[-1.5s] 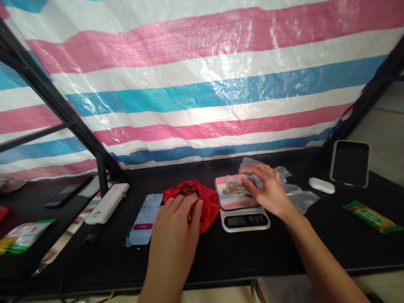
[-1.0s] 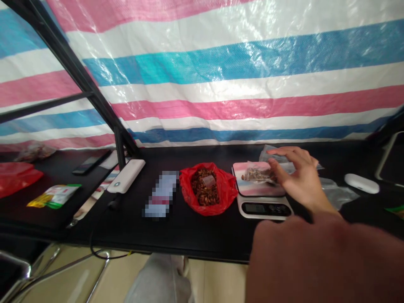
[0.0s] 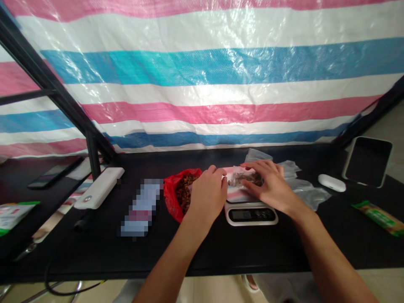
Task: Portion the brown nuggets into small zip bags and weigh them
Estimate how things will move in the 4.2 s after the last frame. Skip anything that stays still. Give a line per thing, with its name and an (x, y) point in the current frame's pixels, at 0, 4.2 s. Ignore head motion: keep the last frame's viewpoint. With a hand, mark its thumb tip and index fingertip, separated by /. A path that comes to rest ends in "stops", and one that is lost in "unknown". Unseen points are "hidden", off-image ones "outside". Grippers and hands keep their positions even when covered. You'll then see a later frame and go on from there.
right hand: (242, 180)/(239, 168) (270, 163)/(263, 159)

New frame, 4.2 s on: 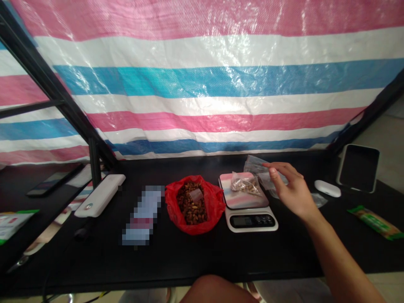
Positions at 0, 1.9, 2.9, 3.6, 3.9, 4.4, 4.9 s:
small clear zip bag: (245, 184) (196, 199) (181, 204) (171, 202) (226, 181) (244, 188) (244, 188)
small clear plastic scoop cup: (196, 195) hidden (182, 196) (188, 192) stops
right hand: (268, 170)/(261, 166) (206, 195)/(204, 193) (192, 195)/(177, 190) (182, 218)/(179, 194) (228, 188)/(226, 181) (273, 165)/(261, 170) (278, 165)/(265, 171)

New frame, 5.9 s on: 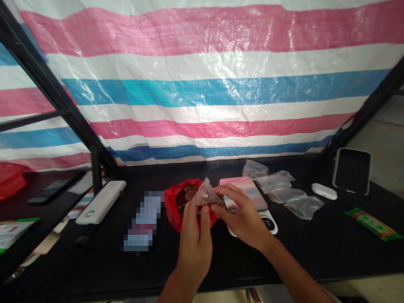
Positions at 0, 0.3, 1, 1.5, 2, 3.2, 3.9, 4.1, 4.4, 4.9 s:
small clear zip bag: (207, 196) (205, 209) (209, 214) (216, 213) (219, 214) (214, 165) (193, 172) stops
small clear zip bag: (255, 169) (255, 169) (255, 169) (255, 169) (255, 169) (255, 169) (244, 172) (229, 168) (194, 174) (182, 184)
left hand: (205, 206)/(206, 194) (199, 201)/(206, 197) (204, 202)/(211, 205) (210, 204)/(213, 206) (211, 207)/(216, 211) (146, 207)/(159, 206) (159, 207)/(173, 211) (170, 207)/(182, 211) (167, 208)/(180, 213) (178, 211)/(174, 196)
right hand: (213, 204)/(212, 192) (213, 199)/(209, 194) (213, 199)/(211, 205) (219, 203)/(218, 208) (224, 205)/(229, 209) (209, 156)/(214, 160) (248, 172)/(242, 175) (232, 163)/(230, 166) (199, 168)/(201, 171) (202, 177)/(202, 178)

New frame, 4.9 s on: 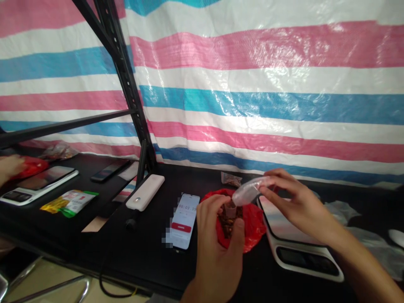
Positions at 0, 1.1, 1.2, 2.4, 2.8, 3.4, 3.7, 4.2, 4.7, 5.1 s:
small clear zip bag: (248, 192) (211, 232) (216, 238) (225, 223) (232, 225) (238, 230) (230, 233) (230, 225) (223, 213) (226, 213)
small clear plastic scoop cup: (230, 211) (227, 205) (231, 207) (239, 208) (240, 212) (235, 218) (241, 205) (232, 205) (230, 210) (235, 201)
left hand: (236, 219)/(231, 202) (218, 231)/(209, 211) (222, 236)/(212, 214) (225, 228)/(216, 203) (228, 218)/(223, 210) (236, 226)/(232, 215) (227, 219)/(225, 221) (225, 228)/(228, 220) (223, 219)/(221, 211) (226, 212)/(226, 210)
right hand: (257, 189)/(254, 189) (235, 211)/(222, 199) (239, 213)/(222, 201) (246, 214)/(233, 193) (248, 219)/(237, 194) (250, 232)/(221, 213) (249, 208)/(230, 200) (242, 208)/(227, 203) (240, 214)/(224, 205) (242, 206)/(233, 195)

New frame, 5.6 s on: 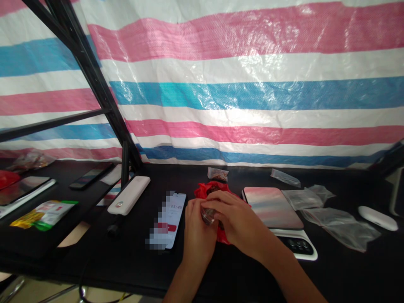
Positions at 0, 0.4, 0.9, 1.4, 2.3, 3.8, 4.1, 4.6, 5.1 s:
small clear zip bag: (208, 215) (203, 214) (204, 215) (200, 210) (198, 208) (202, 234) (217, 251) (201, 229) (203, 224)
small clear plastic scoop cup: (210, 208) (214, 198) (217, 203) (217, 205) (213, 195) (221, 211) (225, 214) (229, 215) (219, 214)
left hand: (210, 212)/(211, 205) (209, 208)/(208, 207) (207, 215)/(209, 212) (208, 207)/(205, 204) (208, 203)/(203, 201) (209, 225)/(201, 221) (221, 245)/(214, 237) (216, 226)/(199, 218) (212, 229)/(204, 217)
right hand: (219, 214)/(198, 209) (221, 199)/(205, 193) (226, 207)/(210, 202) (221, 210)/(207, 202) (221, 199)/(212, 188) (235, 215)/(213, 208) (238, 220)/(215, 213) (244, 222)/(221, 214) (232, 219)/(214, 212)

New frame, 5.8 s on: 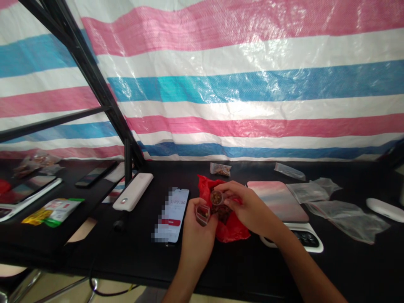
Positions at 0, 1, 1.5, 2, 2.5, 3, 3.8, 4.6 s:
small clear zip bag: (202, 215) (199, 212) (197, 210) (199, 213) (202, 217) (201, 223) (284, 186) (277, 199)
small clear plastic scoop cup: (217, 198) (222, 193) (223, 202) (225, 198) (225, 200) (227, 199) hidden (225, 195)
left hand: (215, 212)/(207, 205) (206, 217)/(203, 206) (207, 212)/(202, 205) (204, 213)/(199, 206) (215, 210)/(201, 197) (211, 215)/(206, 214) (257, 227)/(248, 194) (237, 225)/(245, 218)
right hand: (228, 201)/(214, 192) (233, 200)/(214, 190) (235, 205)/(214, 199) (240, 207)/(220, 196) (241, 203)/(223, 196) (238, 200)/(221, 194) (283, 185)/(274, 176) (293, 181)/(284, 182)

